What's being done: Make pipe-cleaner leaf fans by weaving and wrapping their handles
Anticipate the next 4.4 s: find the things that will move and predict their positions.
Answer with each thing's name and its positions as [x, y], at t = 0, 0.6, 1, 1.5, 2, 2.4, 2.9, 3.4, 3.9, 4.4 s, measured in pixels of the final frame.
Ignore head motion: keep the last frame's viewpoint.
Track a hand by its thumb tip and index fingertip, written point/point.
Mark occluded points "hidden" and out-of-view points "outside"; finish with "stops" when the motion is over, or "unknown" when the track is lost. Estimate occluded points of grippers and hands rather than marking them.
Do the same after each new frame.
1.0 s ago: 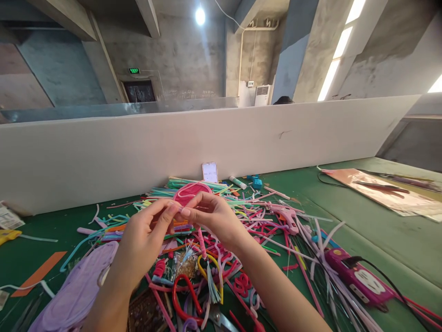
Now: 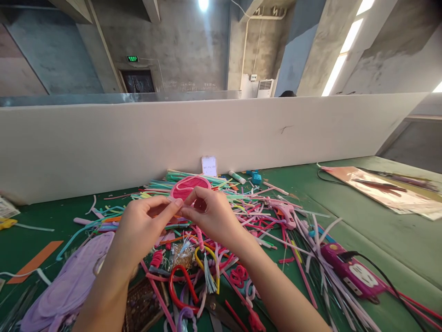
pink pipe cleaner: [181, 210] [183, 198] [123, 226] [183, 232] [190, 200] [114, 228] [194, 199] [191, 207] [194, 197] [194, 208]
pale lilac pipe cleaner: [258, 240] [254, 237] [258, 240] [265, 216] [259, 203] [254, 204] [263, 203] [257, 201] [261, 204] [256, 201]
left hand: [186, 202]/[183, 209] [181, 202]/[182, 205] [174, 212]/[181, 215] [190, 220]/[179, 223] [187, 204]/[188, 204] [187, 213]/[181, 220] [192, 203]/[192, 212] [183, 206]/[185, 209] [193, 196]/[194, 208] [189, 208]/[185, 217]
right hand: [179, 210]/[189, 213] [186, 200]/[187, 203] [190, 209]/[188, 214] [184, 236]/[183, 239] [194, 194]/[191, 196] [201, 218]/[197, 224] [197, 199]/[194, 202] [203, 203]/[198, 209] [200, 196]/[197, 199] [205, 206]/[200, 215]

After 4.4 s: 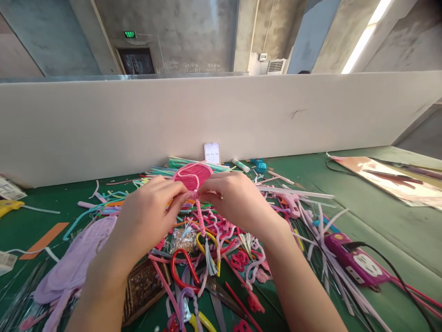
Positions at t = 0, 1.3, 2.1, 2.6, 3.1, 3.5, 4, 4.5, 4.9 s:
pink pipe cleaner: [195, 195] [188, 190] [177, 196] [178, 199] [182, 189] [182, 198] [181, 186] [185, 183] [188, 205]
pale lilac pipe cleaner: [262, 188] [264, 216] [258, 190] [239, 205] [258, 191] [255, 194] [256, 216] [247, 200] [255, 194]
left hand: [190, 194]/[186, 203] [191, 185]/[189, 187] [183, 189]/[181, 191] [186, 187]/[186, 193] [189, 189]/[187, 189] [192, 191]/[183, 190] [188, 181]/[175, 171] [187, 189]/[182, 195] [187, 201]/[186, 206]
right hand: [206, 193]/[201, 201] [195, 188]/[192, 189] [195, 192]/[193, 197] unknown

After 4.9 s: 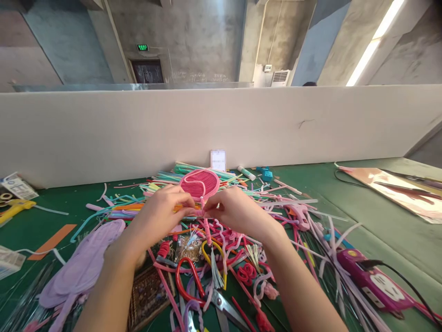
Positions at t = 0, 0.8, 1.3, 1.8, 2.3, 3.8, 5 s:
pink pipe cleaner: [197, 212] [201, 187] [197, 213] [194, 215] [200, 183] [203, 180] [201, 179]
pale lilac pipe cleaner: [266, 204] [271, 200] [274, 208] [282, 212] [273, 211] [272, 228] [269, 213]
left hand: [196, 208]/[195, 213] [200, 191]/[200, 203] [192, 207]/[189, 217] [191, 206]/[183, 213] [198, 190]/[197, 194] [201, 188]/[200, 193] [198, 183]/[198, 194]
right hand: [208, 212]/[204, 218] [209, 188]/[206, 190] [210, 215]/[207, 219] [202, 215]/[199, 216] [210, 184]/[202, 186] [213, 181]/[207, 182] [213, 182]/[207, 184]

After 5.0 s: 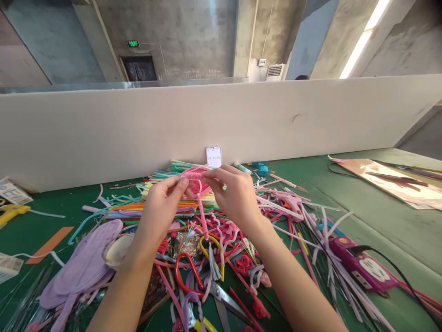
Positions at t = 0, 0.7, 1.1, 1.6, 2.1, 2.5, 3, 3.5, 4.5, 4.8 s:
pink pipe cleaner: [195, 175] [186, 229] [185, 173] [187, 183] [183, 182] [182, 196] [188, 201] [161, 187] [175, 182] [174, 185]
pale lilac pipe cleaner: [261, 206] [263, 196] [265, 189] [260, 188] [253, 204] [261, 206] [271, 207] [282, 232] stops
left hand: [191, 180]/[192, 190] [187, 217]/[166, 235] [179, 169]/[180, 188] [180, 177]/[178, 199] [177, 175]/[175, 177] [199, 202]/[196, 191] [199, 204]/[197, 201] [162, 168]/[162, 174] [192, 185]/[193, 192] [193, 184]/[190, 184]
right hand: [206, 177]/[201, 180] [195, 228]/[192, 229] [197, 179]/[193, 180] [201, 183]/[193, 188] [194, 186]/[188, 186] [199, 201]/[195, 196] [205, 201]/[205, 199] [201, 205]/[201, 204] [195, 190]/[192, 191] [195, 193]/[190, 190]

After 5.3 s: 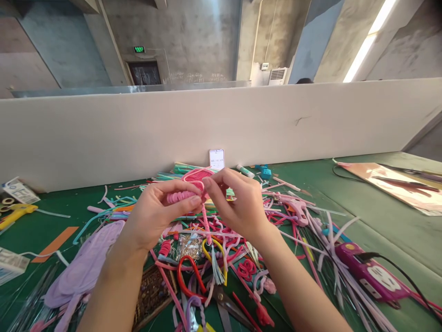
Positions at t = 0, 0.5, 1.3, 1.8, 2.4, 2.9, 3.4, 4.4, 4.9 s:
pink pipe cleaner: [181, 196] [182, 185] [195, 192] [196, 193] [192, 188] [194, 192] [190, 185] [196, 191] [198, 192]
left hand: [204, 198]/[201, 193] [190, 183]/[189, 181] [197, 202]/[197, 191] [200, 196]/[194, 187] [198, 188]/[189, 179] [198, 186]/[198, 184] [189, 178]/[195, 182] [197, 196]/[192, 188] [199, 194]/[197, 191]
right hand: [205, 181]/[207, 195] [202, 183]/[195, 173] [206, 182]/[207, 192] [187, 209]/[185, 188] [195, 194]/[191, 188] [192, 192]/[190, 191] [200, 184]/[196, 189] [188, 204]/[193, 187] [190, 197]/[189, 190]

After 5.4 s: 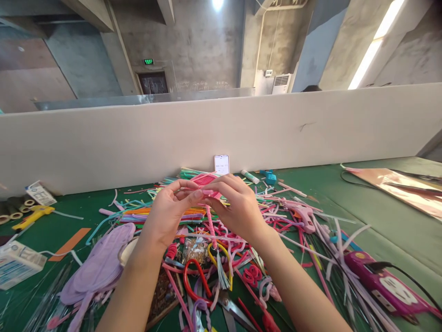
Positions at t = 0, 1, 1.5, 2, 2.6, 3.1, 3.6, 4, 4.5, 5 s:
pink pipe cleaner: [207, 193] [211, 195] [205, 193] [197, 190] [203, 190] [204, 193] [201, 192] [204, 187] [205, 194] [203, 187]
left hand: [207, 192]/[197, 188] [203, 193]/[207, 206] [195, 188]/[196, 205] [193, 183]/[194, 201] [202, 188]/[204, 196] [205, 192]/[206, 195] [199, 190]/[199, 196] [202, 184]/[201, 191] [205, 194]/[205, 198] [203, 188]/[203, 190]
right hand: [205, 194]/[202, 195] [198, 202]/[211, 207] [195, 203]/[197, 194] [199, 197]/[197, 193] [207, 193]/[200, 194] [211, 193]/[200, 192] [199, 202]/[194, 193] [202, 194]/[199, 187] [207, 196]/[201, 196] [208, 190]/[207, 188]

